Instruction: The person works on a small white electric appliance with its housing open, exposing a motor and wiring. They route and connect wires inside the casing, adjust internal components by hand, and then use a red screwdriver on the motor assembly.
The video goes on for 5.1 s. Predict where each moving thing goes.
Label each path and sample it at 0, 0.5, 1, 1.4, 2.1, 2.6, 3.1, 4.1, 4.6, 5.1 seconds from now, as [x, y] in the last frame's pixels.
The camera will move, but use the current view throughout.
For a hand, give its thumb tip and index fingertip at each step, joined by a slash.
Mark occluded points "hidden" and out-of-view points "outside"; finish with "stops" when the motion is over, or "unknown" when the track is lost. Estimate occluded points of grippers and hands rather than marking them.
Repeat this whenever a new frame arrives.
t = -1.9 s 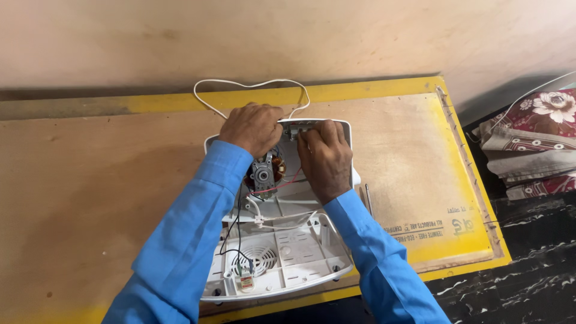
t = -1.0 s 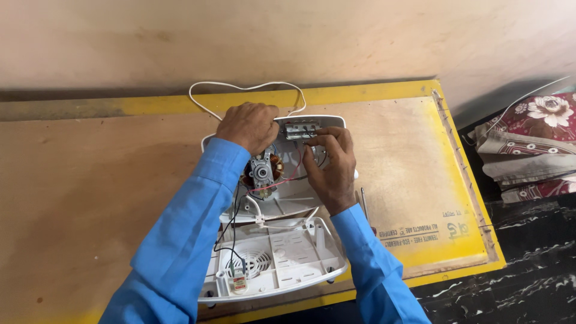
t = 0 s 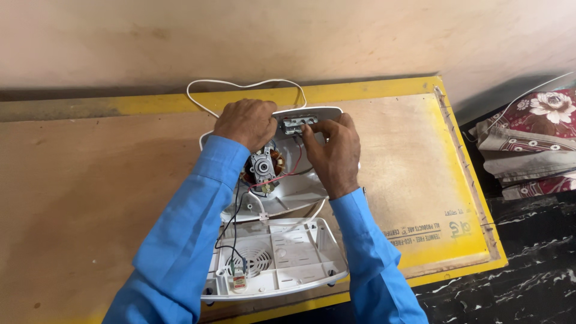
white appliance housing with motor: [278, 165] [278, 165] [273, 157] [269, 155] [278, 175] stops
thin white and black connector wires: [302, 137] [303, 136] [316, 136] [329, 172] [316, 197] [312, 206] [301, 221] [305, 226] stops
left hand: [271, 119]/[265, 122] [272, 120]/[266, 122] [266, 113]/[259, 115] [259, 113]/[257, 102] [296, 211]/[297, 192] [299, 231]/[296, 208] [296, 224]/[293, 208] [301, 228]/[303, 223] stops
right hand: [304, 129]/[312, 129] [305, 128]/[312, 134] [320, 131]/[322, 139] [345, 156]/[335, 162] [327, 193]/[320, 194] [326, 200]/[317, 201] [310, 232]/[308, 223] [319, 233]/[312, 226] [319, 231]/[322, 225] [316, 233]/[323, 226]

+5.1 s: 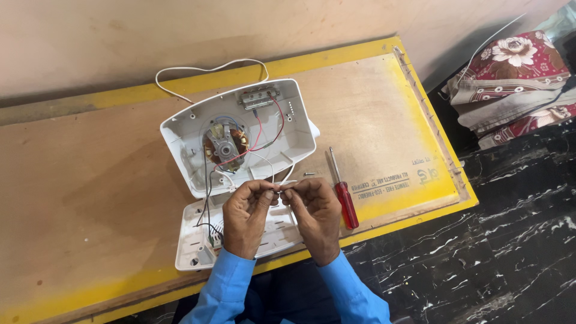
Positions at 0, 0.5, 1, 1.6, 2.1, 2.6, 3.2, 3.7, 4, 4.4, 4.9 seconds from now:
right hand: [288, 192]/[294, 185] [284, 196]/[281, 190] [284, 196]/[281, 189] [283, 196]/[280, 191] [283, 196]/[288, 178] [281, 193]/[282, 188] [278, 198]/[280, 192] [281, 196]/[282, 191] [281, 196]/[282, 191] [283, 194]/[284, 188] [284, 194]/[284, 186]

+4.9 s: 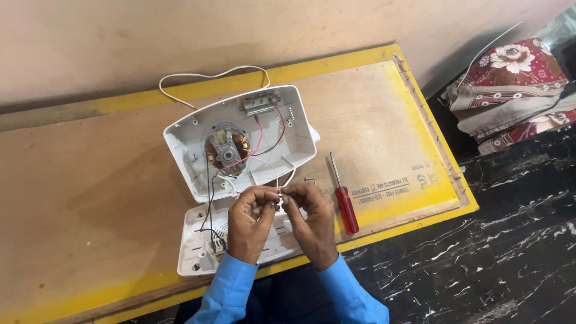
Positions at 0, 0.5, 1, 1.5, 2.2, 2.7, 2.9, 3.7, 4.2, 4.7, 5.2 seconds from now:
thin white and black connector wires: [279, 193] [278, 194] [278, 195] [277, 193] [280, 167] [266, 139] [268, 132] [271, 119] stops
left hand: [275, 201]/[276, 197] [275, 200]/[276, 193] [271, 195]/[264, 178] [273, 190]/[269, 176] [276, 172]/[275, 170] [263, 141]/[265, 144] [261, 133]/[265, 133] [240, 97]/[236, 100] stops
right hand: [285, 198]/[285, 191] [285, 199]/[285, 192] [284, 198]/[284, 192] [284, 197]/[285, 192] [284, 168]/[295, 154] [270, 145]/[274, 124] [277, 136]/[274, 118] [277, 120]/[275, 111] [274, 118]/[271, 109] stops

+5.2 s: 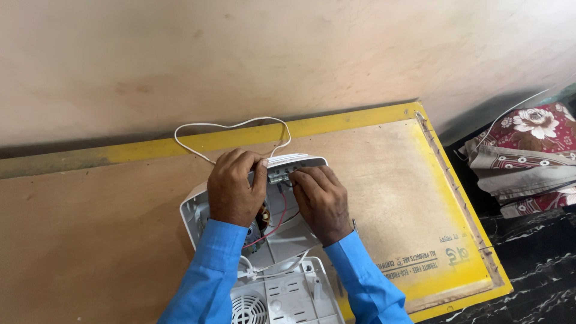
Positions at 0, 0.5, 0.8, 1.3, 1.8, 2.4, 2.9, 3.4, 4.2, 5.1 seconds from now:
left hand: [264, 161]/[259, 163] [265, 161]/[260, 163] [266, 161]/[260, 164] [270, 167]/[269, 161] [264, 174]/[269, 165] [268, 174]/[271, 167] [270, 172]/[272, 165] [272, 172]/[273, 166] [274, 172]/[275, 165] [276, 170]/[275, 164]
right hand: [294, 183]/[292, 174] [296, 183]/[294, 175] [294, 183]/[292, 175] [292, 181]/[286, 174] [293, 186]/[288, 178] [297, 186]/[294, 172] [291, 210]/[296, 194] [282, 194]/[285, 182] [285, 186]/[286, 179] [288, 184]/[285, 179]

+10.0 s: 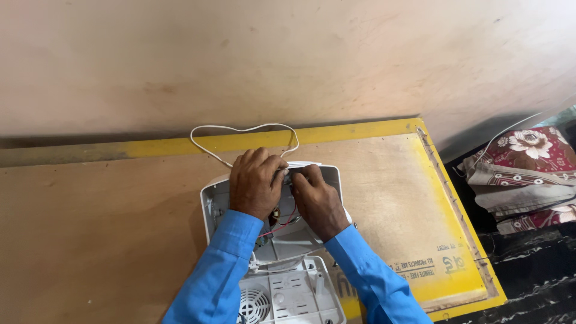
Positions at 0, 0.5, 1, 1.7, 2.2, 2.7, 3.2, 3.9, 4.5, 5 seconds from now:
right hand: [294, 187]/[295, 184] [294, 185]/[298, 182] [294, 185]/[297, 183] [294, 187]/[294, 181] [292, 185]/[294, 181] [291, 183]/[293, 180] [324, 198]/[326, 190] [307, 188]/[312, 183] stops

